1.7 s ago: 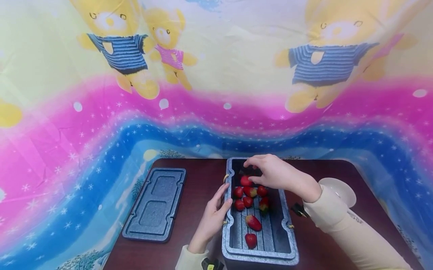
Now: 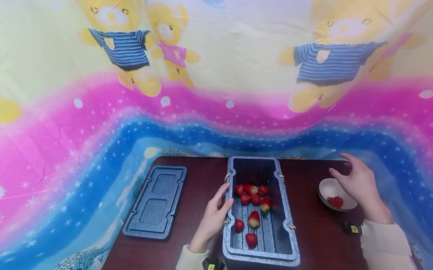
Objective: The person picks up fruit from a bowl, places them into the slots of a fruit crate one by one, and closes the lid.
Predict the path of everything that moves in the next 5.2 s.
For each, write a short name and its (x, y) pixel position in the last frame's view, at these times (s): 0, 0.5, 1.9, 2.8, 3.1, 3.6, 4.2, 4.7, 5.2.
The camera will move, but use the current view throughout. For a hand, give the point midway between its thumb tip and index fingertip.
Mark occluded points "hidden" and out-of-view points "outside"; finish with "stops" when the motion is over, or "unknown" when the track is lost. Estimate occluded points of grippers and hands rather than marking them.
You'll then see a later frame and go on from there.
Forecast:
strawberry with green leaves: (334, 201) (334, 201) hidden hidden hidden (331, 194) (333, 190) stops
right hand: (338, 162) (338, 178) (334, 192) (332, 199) (332, 199) (330, 197) (330, 192) (332, 188) (332, 186)

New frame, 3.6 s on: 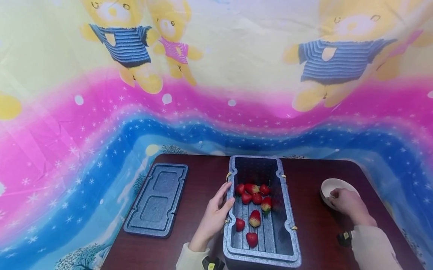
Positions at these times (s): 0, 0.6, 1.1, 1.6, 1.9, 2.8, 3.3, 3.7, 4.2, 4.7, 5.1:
strawberry with green leaves: (334, 195) (336, 190) (337, 189) (338, 188) (338, 187) (338, 183) (337, 181) (336, 178) (334, 177) (333, 175) (331, 171)
right hand: (333, 198) (332, 193) (334, 189) (335, 187) (335, 186) (335, 183) (334, 180) (332, 178) (330, 176) (329, 175) (328, 170)

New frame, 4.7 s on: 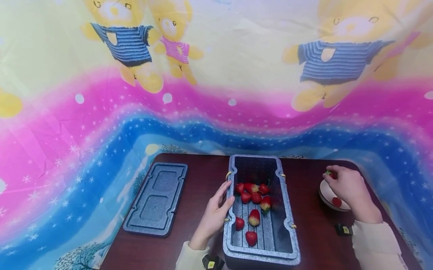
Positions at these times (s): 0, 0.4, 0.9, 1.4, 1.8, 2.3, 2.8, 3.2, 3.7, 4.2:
strawberry with green leaves: (332, 174) (330, 171) (328, 167) (323, 164) (318, 161) (312, 159) (303, 157) (296, 156) (289, 155) (281, 155)
right hand: (328, 174) (326, 170) (325, 167) (320, 163) (315, 160) (309, 158) (300, 156) (291, 155) (284, 156) (276, 156)

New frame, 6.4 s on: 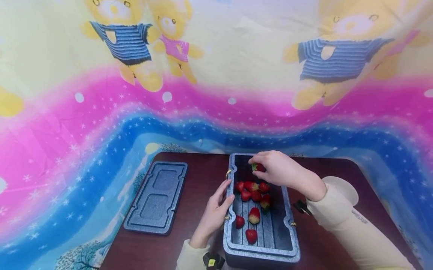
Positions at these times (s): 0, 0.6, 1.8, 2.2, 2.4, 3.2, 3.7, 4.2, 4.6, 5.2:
strawberry with green leaves: (258, 168) (258, 172) (255, 204) stops
right hand: (253, 171) (253, 175) (269, 163) (291, 147) (310, 143) (346, 167) (337, 187) (333, 191) (334, 195) (335, 197)

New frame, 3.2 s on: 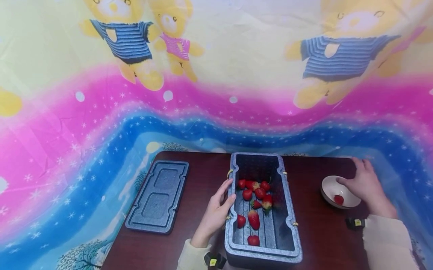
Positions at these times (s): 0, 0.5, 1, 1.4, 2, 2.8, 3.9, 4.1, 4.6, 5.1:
small red strawberry: (339, 200) hidden hidden hidden (336, 193) (338, 189) (341, 183) (341, 181) (341, 177) (339, 173)
right hand: (349, 167) (340, 187) (336, 191) (337, 195) (338, 197) (338, 191) (340, 185) (340, 182) (339, 177) (337, 174)

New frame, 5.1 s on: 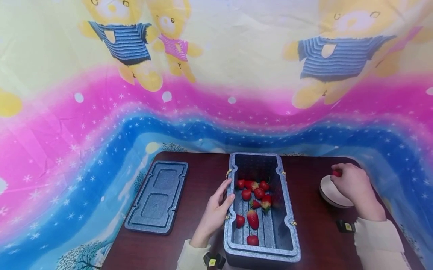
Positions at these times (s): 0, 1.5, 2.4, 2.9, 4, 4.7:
small red strawberry: (337, 173) (324, 167) (316, 164) (312, 162) (302, 161) (290, 160)
right hand: (335, 173) (320, 167) (314, 164) (310, 163) (300, 161) (288, 160)

